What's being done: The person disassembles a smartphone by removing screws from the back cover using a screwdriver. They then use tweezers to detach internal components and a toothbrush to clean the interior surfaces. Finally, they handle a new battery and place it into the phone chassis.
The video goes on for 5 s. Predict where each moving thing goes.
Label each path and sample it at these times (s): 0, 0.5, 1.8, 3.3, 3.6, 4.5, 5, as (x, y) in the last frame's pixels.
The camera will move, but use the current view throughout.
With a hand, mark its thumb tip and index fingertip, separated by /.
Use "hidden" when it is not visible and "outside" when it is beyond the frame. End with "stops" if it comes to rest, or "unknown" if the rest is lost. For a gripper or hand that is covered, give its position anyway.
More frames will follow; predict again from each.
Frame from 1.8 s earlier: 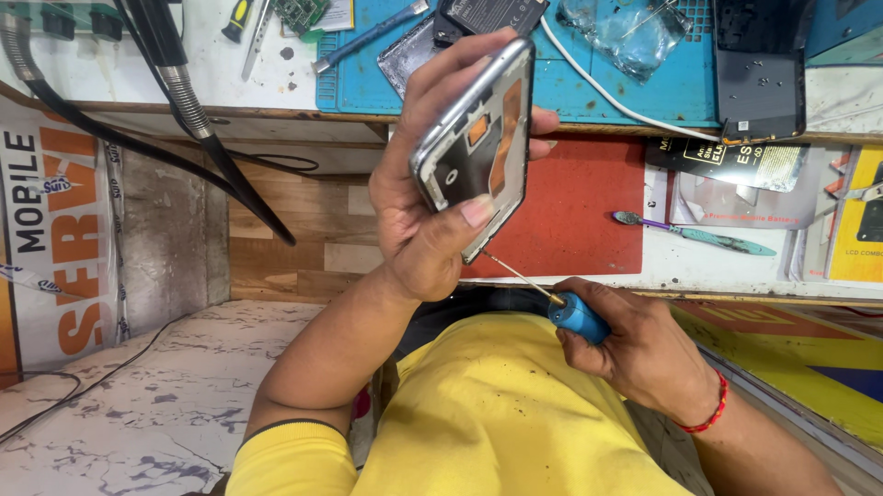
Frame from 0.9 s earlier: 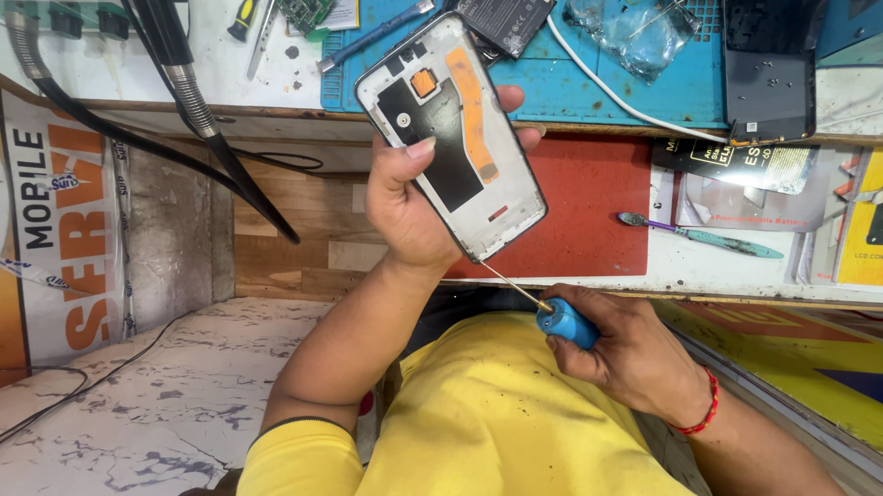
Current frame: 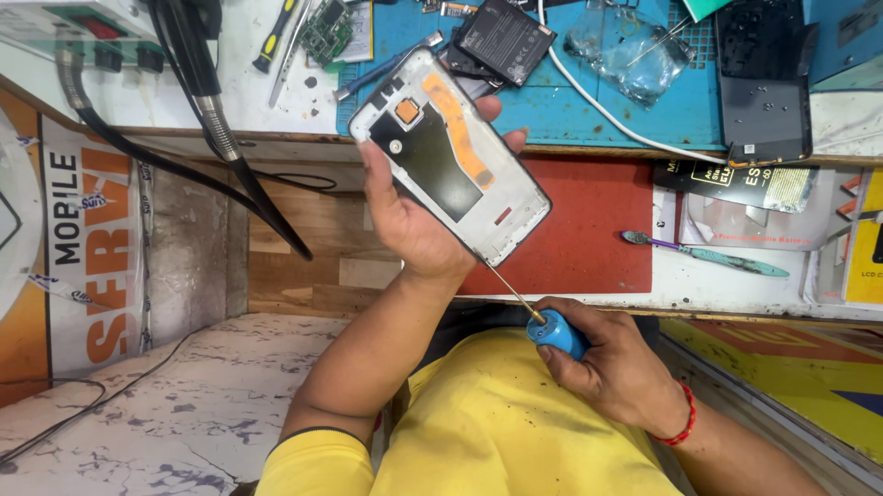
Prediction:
opened smartphone chassis: (450, 156) (478, 178) (486, 198) (526, 229) (518, 218) stops
blue electric screwdriver tool: (555, 332) (533, 313) (601, 334) (794, 276) stops
metal tweezers: (287, 58) (287, 58) (287, 58) (287, 58) (287, 58) (462, 250) (556, 331)
left hand: (364, 150)/(440, 94) (370, 184)/(452, 102) (408, 228)/(449, 137) (479, 229)/(470, 216) (453, 213)/(449, 203) (500, 299)/(496, 280) (378, 113)/(361, 78)
right hand: (543, 350)/(536, 314) (520, 332)/(518, 295) (597, 341)/(593, 290) (586, 261)/(573, 194) (577, 255)/(570, 190) (501, 277)/(504, 241) (591, 303)/(598, 283)

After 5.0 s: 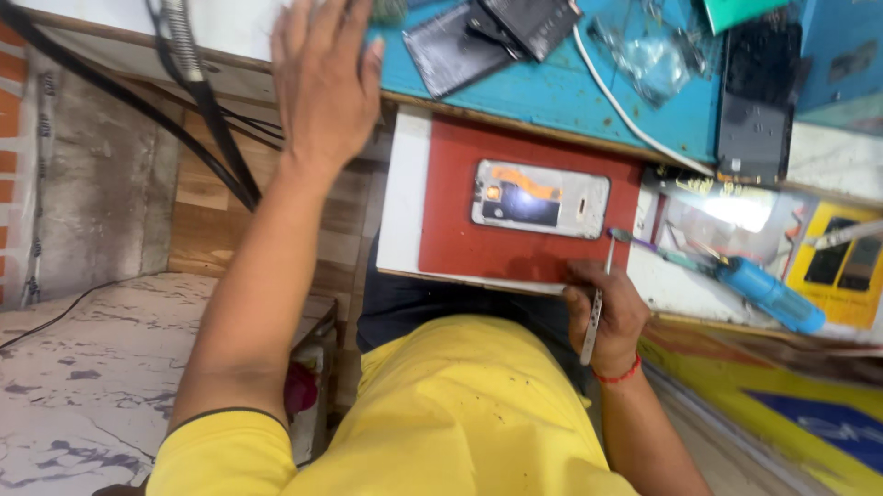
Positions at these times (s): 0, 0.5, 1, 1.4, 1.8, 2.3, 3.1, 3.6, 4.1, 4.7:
opened smartphone chassis: (539, 200) (539, 200) (521, 178) (522, 175) (525, 175) (529, 179) (532, 183) (536, 186) stops
metal tweezers: (597, 303) (555, 218) (523, 188) (522, 181) (523, 174) (522, 178) (558, 189) (564, 194) stops
left hand: (375, 48)/(361, 1) (484, 227)/(467, 177) (476, 218)/(468, 184) (476, 217)/(468, 185) (474, 215)/(469, 186) (476, 217)/(469, 188) (480, 211)/(467, 191) (477, 164)/(466, 158) (471, 142)/(461, 139) (478, 161)/(473, 160)
right hand: (575, 283)/(582, 264) (518, 198)/(515, 188) (486, 164)/(496, 164) (483, 162)/(491, 162) (483, 163)/(488, 162) (486, 166)/(491, 166) (530, 164)/(537, 168) (531, 162)/(541, 170) stops

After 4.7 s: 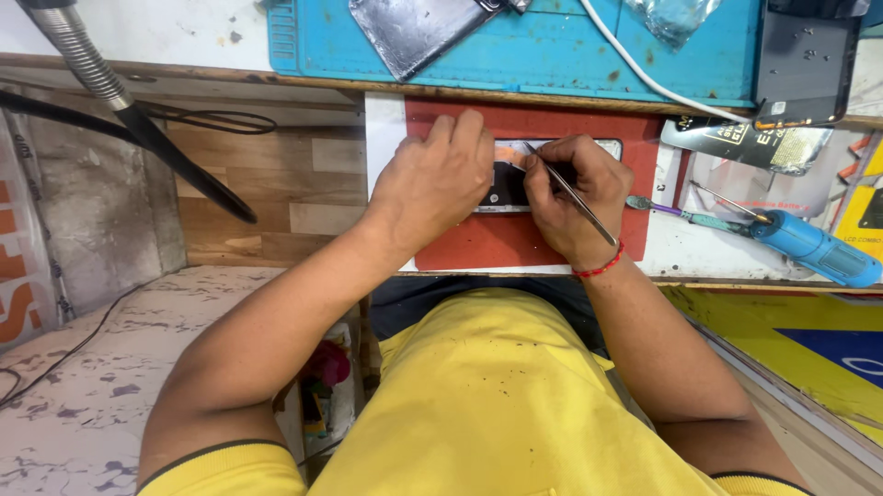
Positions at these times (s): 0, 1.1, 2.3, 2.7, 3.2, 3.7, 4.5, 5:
metal tweezers: (571, 194) (564, 195) (521, 186) (520, 198) (575, 202) (529, 209) (592, 192) (672, 241)
purple and teal toothbrush: (698, 218) (698, 218) (698, 218) (698, 218) (698, 218) (698, 218) (698, 218) (713, 243)
left hand: (466, 156)/(461, 157) (451, 148)/(443, 148) (463, 198)/(455, 171) (472, 212)/(452, 144) (504, 234)/(473, 164) (511, 240)/(483, 161) stops
right hand: (529, 154)/(546, 160) (524, 156)/(535, 158) (476, 168)/(485, 167) (481, 162)/(487, 163) (530, 164)/(536, 163) (534, 181)/(533, 176) (572, 154)/(575, 156) (633, 184)/(643, 192)

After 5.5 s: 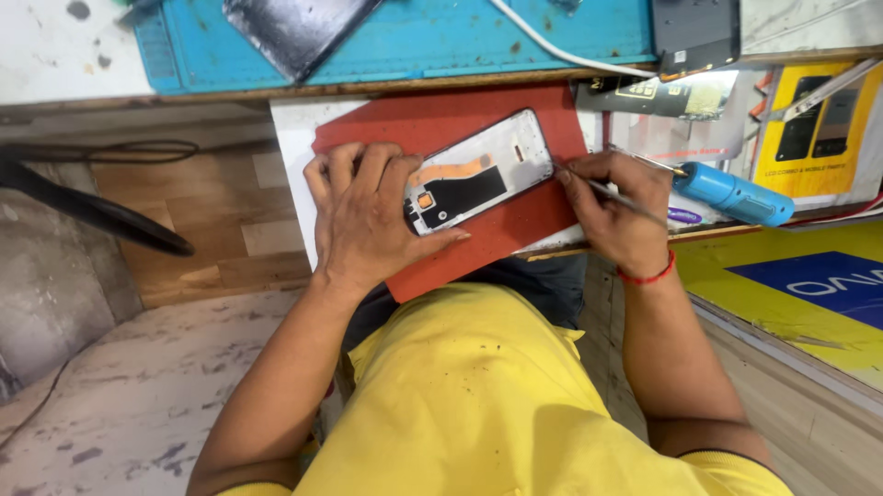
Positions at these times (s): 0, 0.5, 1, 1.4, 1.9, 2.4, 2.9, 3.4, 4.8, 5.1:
opened smartphone chassis: (477, 174) (469, 176) (469, 181) (473, 179) (481, 176) (443, 178) (439, 191) (422, 208) stops
metal tweezers: (617, 197) (618, 157) (576, 206) (564, 216) (612, 268) (599, 232) (573, 277) (482, 227) (464, 302) (462, 264)
purple and teal toothbrush: (654, 211) (654, 211) (654, 211) (654, 211) (644, 215) (642, 199) (619, 190) stops
left hand: (468, 241)/(415, 169) (460, 249)/(409, 167) (446, 155)/(435, 155) (390, 131)/(373, 160) (491, 186)/(467, 142) (433, 199)/(425, 180) (457, 221)/(453, 211) (416, 288)/(404, 263) (405, 336)/(391, 328) (363, 284)/(368, 287)
right hand: (564, 174)/(574, 174) (568, 153)/(572, 145) (548, 168)/(556, 166) (551, 164)/(562, 167) (580, 204)/(594, 204) (600, 196)/(601, 178) (551, 248)/(556, 200) (433, 208)/(431, 198) (409, 316)/(422, 291) (404, 260)/(404, 251)

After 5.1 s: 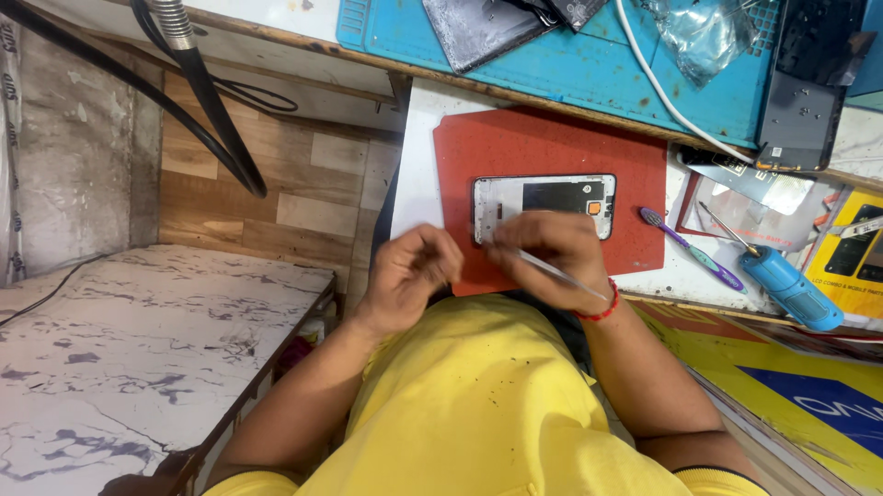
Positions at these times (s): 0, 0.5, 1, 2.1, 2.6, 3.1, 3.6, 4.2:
opened smartphone chassis: (544, 209) (539, 208) (541, 204) (542, 205) (542, 206) (558, 199) (566, 203) (573, 199)
metal tweezers: (555, 271) (521, 228) (522, 230) (525, 237) (532, 237) (600, 232) (531, 231) (637, 258)
left hand: (452, 264)/(449, 269) (482, 247)/(473, 215) (482, 246)/(474, 216) (483, 247)/(475, 217) (484, 249)/(474, 218) (502, 251)/(491, 174) (508, 253)/(515, 173) (521, 254)/(521, 166)
right hand: (498, 253)/(502, 245) (491, 207)/(500, 203) (495, 201)/(504, 199) (490, 208)/(498, 204) (502, 200)/(512, 200) (563, 192)/(566, 195) (538, 206)/(541, 202) (621, 224)/(631, 226)

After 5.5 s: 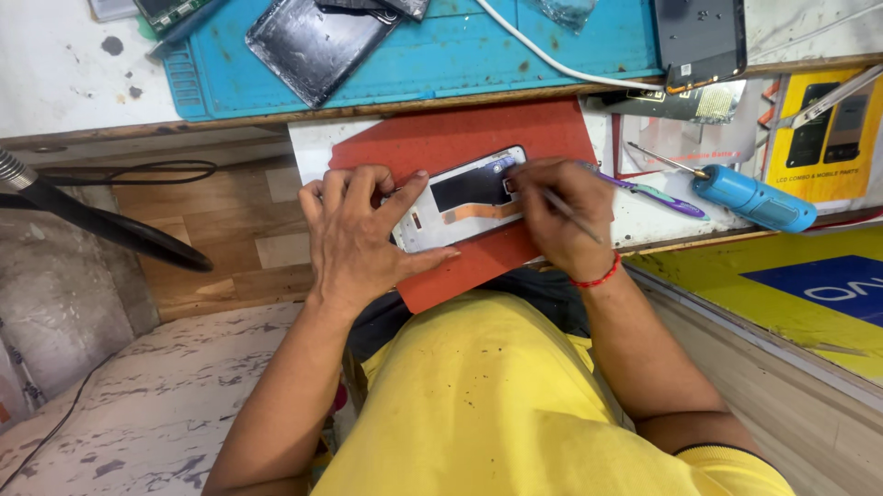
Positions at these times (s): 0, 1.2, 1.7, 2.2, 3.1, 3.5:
opened smartphone chassis: (459, 201) (425, 191) (424, 190) (422, 188) (436, 206) (447, 209)
metal tweezers: (563, 208) (534, 169) (474, 151) (493, 195) (507, 212) (503, 208)
left hand: (453, 260)/(422, 180) (467, 256)/(444, 222) (467, 255)/(445, 220) (393, 203)/(375, 183) (376, 173)/(386, 160) (379, 188)/(384, 179)
right hand: (523, 180)/(525, 179) (480, 168)/(485, 163) (443, 150)/(446, 144) (475, 186)/(460, 172) (477, 222)/(467, 195) (485, 242)/(469, 194)

